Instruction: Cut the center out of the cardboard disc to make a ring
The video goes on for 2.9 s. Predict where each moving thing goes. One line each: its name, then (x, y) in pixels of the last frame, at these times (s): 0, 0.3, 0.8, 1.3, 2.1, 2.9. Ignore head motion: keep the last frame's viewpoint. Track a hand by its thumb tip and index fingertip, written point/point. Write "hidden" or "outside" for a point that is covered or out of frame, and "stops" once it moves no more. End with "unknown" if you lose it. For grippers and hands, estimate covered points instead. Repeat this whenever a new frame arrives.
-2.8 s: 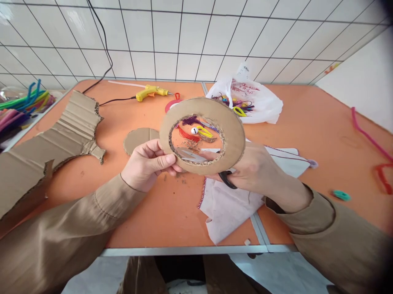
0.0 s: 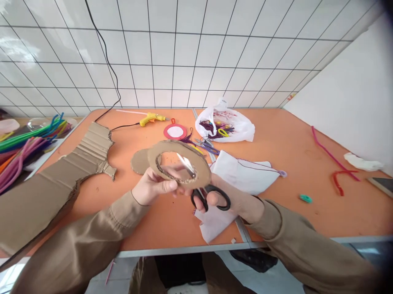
cardboard ring: (179, 164) (184, 176) (188, 184) (176, 159) (159, 142) (178, 156)
black-handled scissors: (199, 184) (193, 197) (197, 207) (194, 184) (189, 185) (191, 185)
left hand: (178, 183)/(182, 181) (179, 190)/(188, 190) (183, 199)/(192, 204) (178, 178)/(184, 181) (169, 164)/(166, 160) (165, 167)/(167, 163)
right hand: (209, 201)/(188, 198) (207, 231)/(179, 212) (230, 240)/(180, 218) (218, 197)/(181, 199) (188, 200)/(182, 178) (196, 185)/(187, 173)

